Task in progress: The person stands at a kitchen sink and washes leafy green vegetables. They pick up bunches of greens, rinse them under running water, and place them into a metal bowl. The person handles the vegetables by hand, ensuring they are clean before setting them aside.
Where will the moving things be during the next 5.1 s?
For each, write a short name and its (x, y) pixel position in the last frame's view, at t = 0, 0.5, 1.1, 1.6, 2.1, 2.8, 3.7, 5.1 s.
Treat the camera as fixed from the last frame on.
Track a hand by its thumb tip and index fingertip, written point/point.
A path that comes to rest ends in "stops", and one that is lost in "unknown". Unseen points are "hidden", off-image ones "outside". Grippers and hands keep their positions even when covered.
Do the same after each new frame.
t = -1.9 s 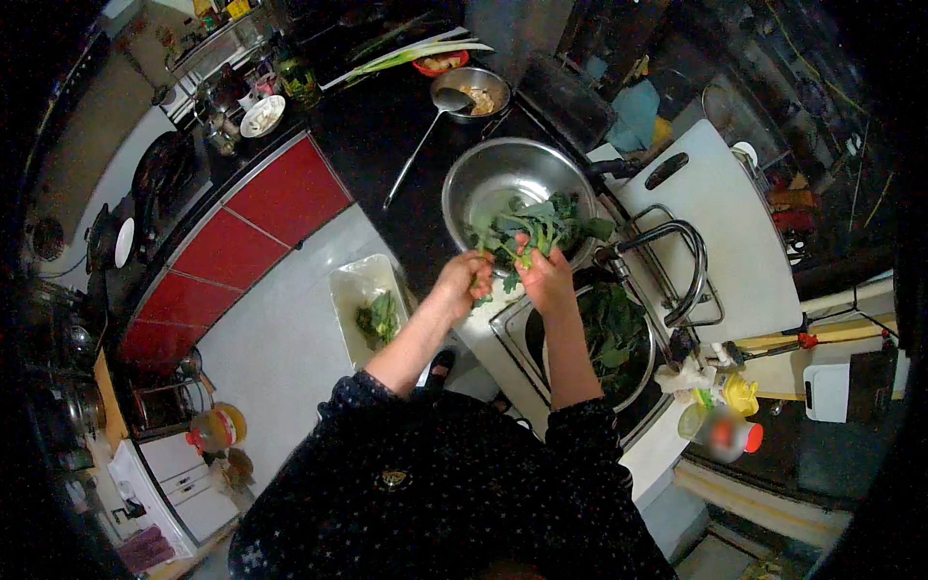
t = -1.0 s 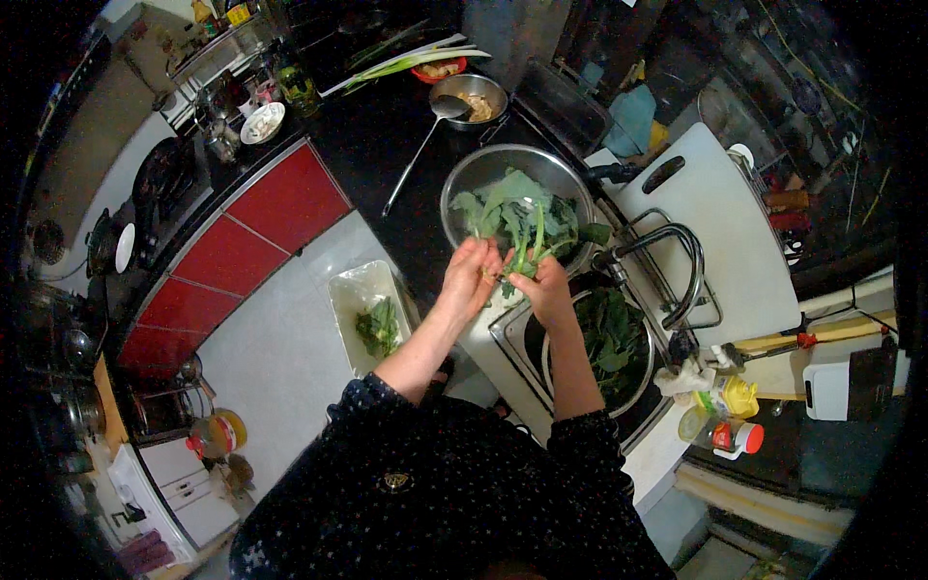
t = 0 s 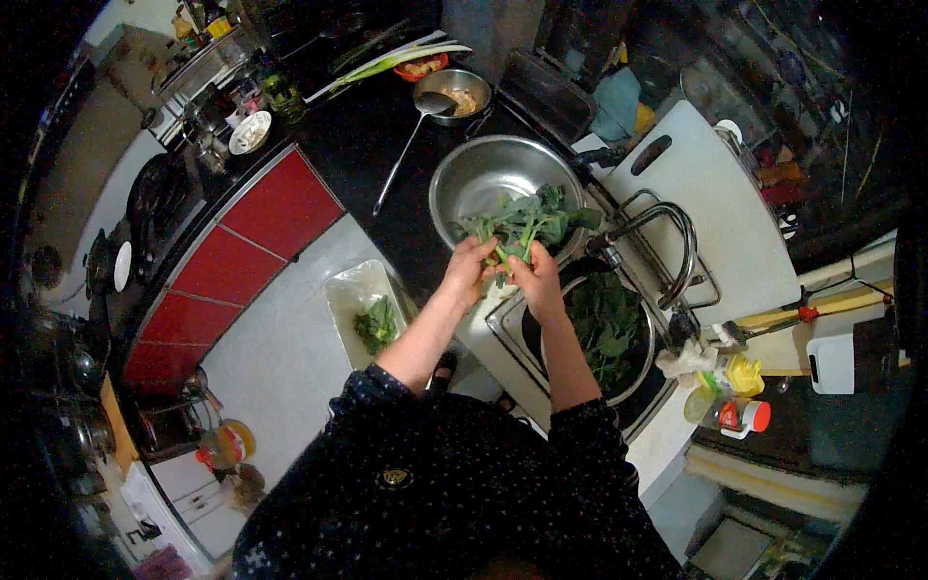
leafy green stalk: (522, 239) (529, 235) (532, 225) (527, 246) (489, 263) (500, 247) (518, 233) (512, 233)
handful of green leaves: (477, 231) (474, 187) (452, 205) (465, 222) (605, 313) hidden hidden hidden
handful of broad green leaves: hidden hidden hidden hidden hidden (467, 223) (459, 187) (449, 216)
left hand: (494, 238)/(496, 239) (483, 214)/(490, 221) (458, 219)/(462, 227) (466, 224)/(476, 233) (593, 337)/(584, 321) (495, 232)/(499, 244) (471, 186)/(489, 199) (473, 210)/(490, 213)
right hand: (511, 256)/(512, 248) (512, 246)/(512, 241) (529, 237)/(526, 229) (518, 273)/(520, 261) (485, 287)/(489, 274) (506, 258)/(500, 245) (526, 219)/(520, 227) (529, 226)/(518, 229)

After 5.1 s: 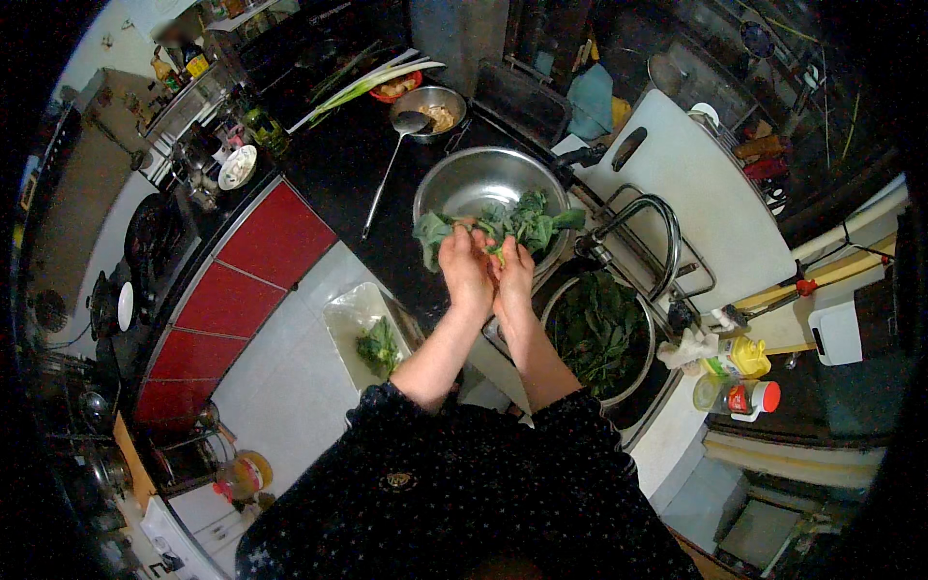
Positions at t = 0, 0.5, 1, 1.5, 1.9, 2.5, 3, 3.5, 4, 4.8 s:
leafy green stalk: (529, 227) (529, 227) (531, 240) (499, 246) (503, 253) (500, 235) (502, 235) (492, 243) (494, 240) (486, 261)
handful of broad green leaves: (434, 233) (437, 213) (469, 255) (461, 227) (451, 215) (436, 231) (450, 222) (458, 197) (463, 201) (475, 204)
left hand: (455, 225)/(473, 226) (464, 215)/(481, 225) (482, 255)/(490, 266) (485, 234)/(484, 238) (479, 247)/(482, 243) (446, 235)/(458, 241) (470, 226)/(479, 232) (468, 228)/(475, 232) (457, 224)/(468, 232) (470, 222)/(481, 226)
right hand: (514, 235)/(503, 239) (508, 242)/(498, 247) (529, 227)/(539, 232) (494, 263)/(498, 245) (504, 255)/(493, 266) (489, 258)/(486, 261) (502, 243)/(499, 248) (503, 243)/(501, 253) (509, 245)/(499, 249) (496, 261)/(493, 271)

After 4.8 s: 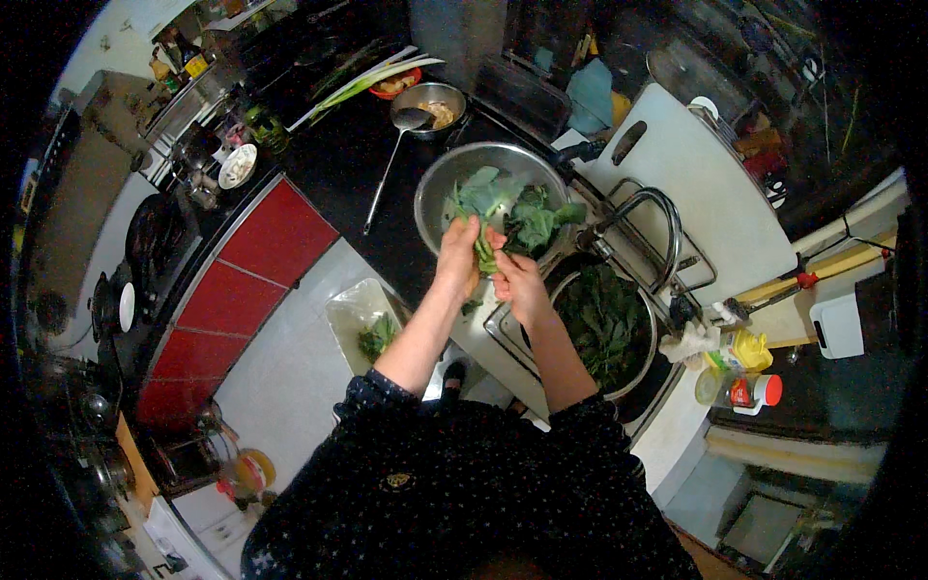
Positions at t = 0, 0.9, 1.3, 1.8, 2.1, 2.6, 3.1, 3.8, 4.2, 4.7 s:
leafy green stalk: (489, 255) (602, 361) (562, 343) (441, 319) hidden hidden hidden hidden hidden hidden
large leafy green stalk: (539, 219) (539, 219) (539, 219) (539, 219) (539, 219) (539, 219) (547, 218) (519, 180) (511, 196) (517, 247)
handful of broad green leaves: (477, 199) (572, 236) (602, 309) hidden hidden hidden hidden hidden hidden hidden
left hand: (472, 216)/(483, 221) (582, 286)/(575, 303) (564, 349)/(567, 322) (472, 330)/(473, 321) (455, 225)/(459, 220) (466, 238)/(474, 229) (498, 243)/(513, 228) (491, 196)/(501, 193) (499, 213)/(505, 209) (465, 208)/(463, 212)
right hand: (498, 256)/(495, 265) (599, 361)/(601, 353) (565, 346)/(565, 333) (434, 323)/(429, 305) (512, 290)/(512, 283) (557, 316)/(555, 307) (576, 317)/(573, 309) (509, 231)/(511, 234) (518, 210)/(531, 196) (530, 264)/(533, 254)

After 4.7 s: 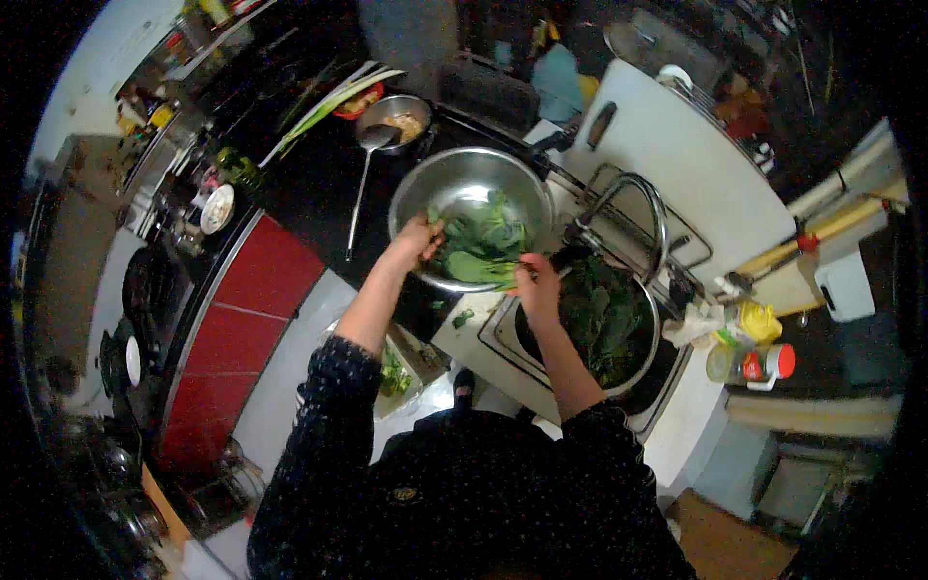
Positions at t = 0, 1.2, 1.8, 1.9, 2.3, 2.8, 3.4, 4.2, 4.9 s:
large leafy green stalk: (486, 265) (487, 226) (466, 235) (472, 228) (485, 223) (480, 226) (501, 216) (493, 211) (484, 218)
left hand: (444, 221)/(443, 225) (454, 267)/(457, 265) (461, 265)/(457, 260) (461, 262)/(460, 259) (445, 248)/(456, 254) (479, 243)/(476, 239) (463, 224)/(470, 227) (470, 237)/(481, 248) (473, 231)/(477, 232)
right hand: (517, 269)/(520, 257) (501, 263)/(502, 263) (483, 260)/(478, 261) (484, 257)/(479, 257) (502, 243)/(490, 244) (498, 246)/(485, 250) (498, 237)/(492, 240) (505, 229)/(487, 234) (493, 250)/(493, 261)

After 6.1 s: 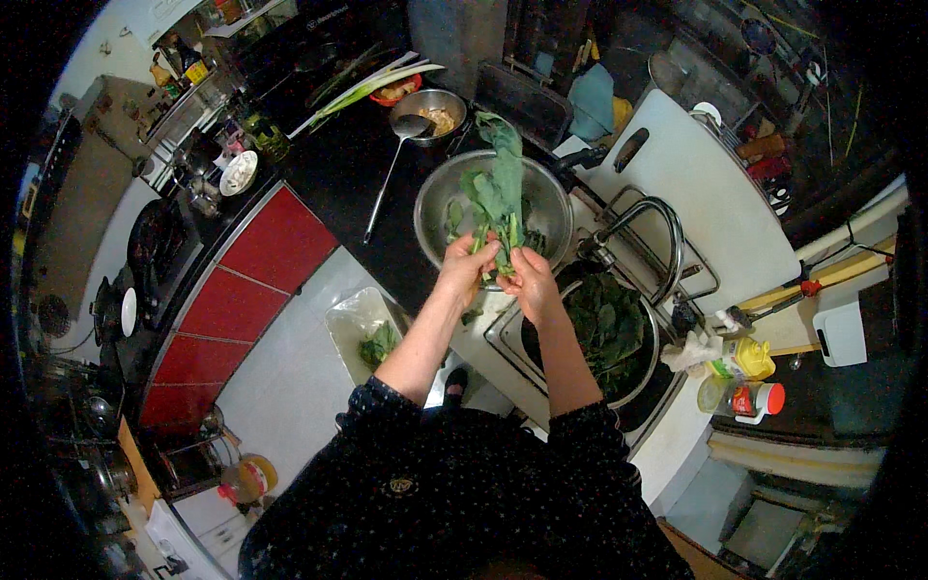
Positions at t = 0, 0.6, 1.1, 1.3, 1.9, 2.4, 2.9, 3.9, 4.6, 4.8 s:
large leafy green stalk: (506, 217) (526, 221) (531, 238) (530, 236) (589, 201) (541, 221) (495, 218) (549, 215) (512, 221) (514, 222)
single long green leaf: hidden (455, 206) (364, 263) (355, 321) (380, 348) stops
small handful of green leaves: hidden hidden hidden hidden hidden hidden hidden (459, 224) (459, 188) (445, 212)
left hand: (494, 242)/(495, 238) (483, 243)/(484, 238) (370, 312)/(372, 306) (349, 331)/(349, 321) (603, 333)/(603, 325) (519, 270)/(531, 268) (490, 232)/(495, 231) (486, 228)/(501, 233) (490, 219)/(495, 220) (487, 219)/(494, 221)
right hand: (516, 249)/(500, 253) (512, 254)/(506, 248) (523, 260)/(524, 262) (522, 256)/(521, 259) (570, 260)/(566, 254) (537, 260)/(528, 254) (507, 250)/(496, 245) (540, 231)/(536, 231) (520, 240)/(513, 249) (521, 237)/(511, 245)

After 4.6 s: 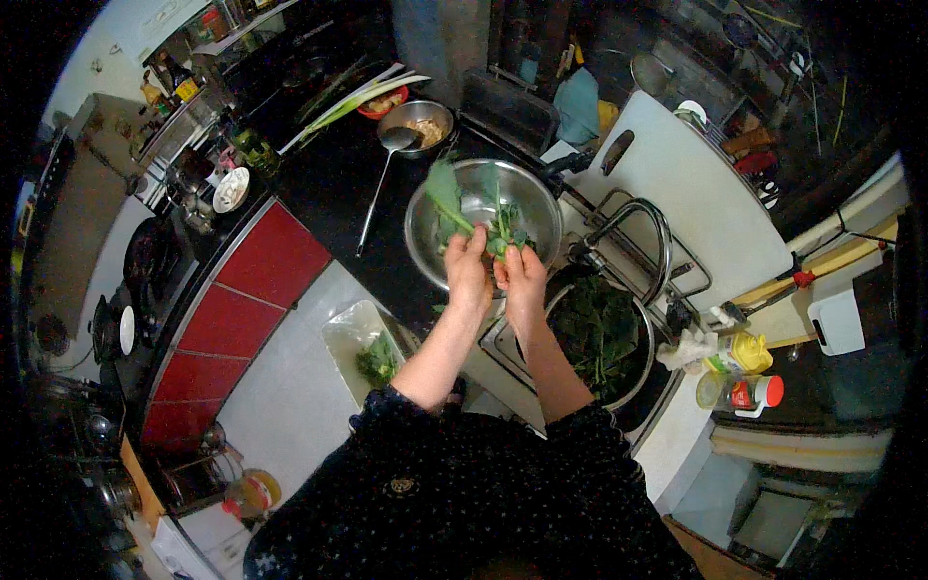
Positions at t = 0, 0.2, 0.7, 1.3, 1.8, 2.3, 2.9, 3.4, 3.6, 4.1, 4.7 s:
large leafy green stalk: (502, 229) (504, 230) (500, 233) (499, 240) (501, 260) (497, 295) (594, 384) (485, 344) (384, 354) stops
small handful of green leaves: (448, 199) (435, 223) (441, 198) (481, 193) (483, 228) (494, 233) (594, 317) (597, 343) (597, 343) hidden hidden
left hand: (479, 228)/(485, 229) (476, 228)/(483, 230) (461, 214)/(466, 227) (491, 220)/(499, 219) (503, 251)/(501, 241) (495, 261)/(492, 262) (594, 356)/(583, 345) (556, 361)/(553, 347) (511, 356)/(512, 348) (454, 363)/(458, 355) (436, 299)/(441, 295)
right hand: (510, 247)/(504, 257) (511, 244)/(501, 253) (507, 242)/(493, 248) (510, 242)/(502, 257) (509, 262)/(508, 272) (504, 299)/(508, 281) (590, 386)/(599, 374) (478, 358)/(479, 333) (417, 351)/(411, 321) (528, 235)/(526, 231) (509, 232)/(514, 230)

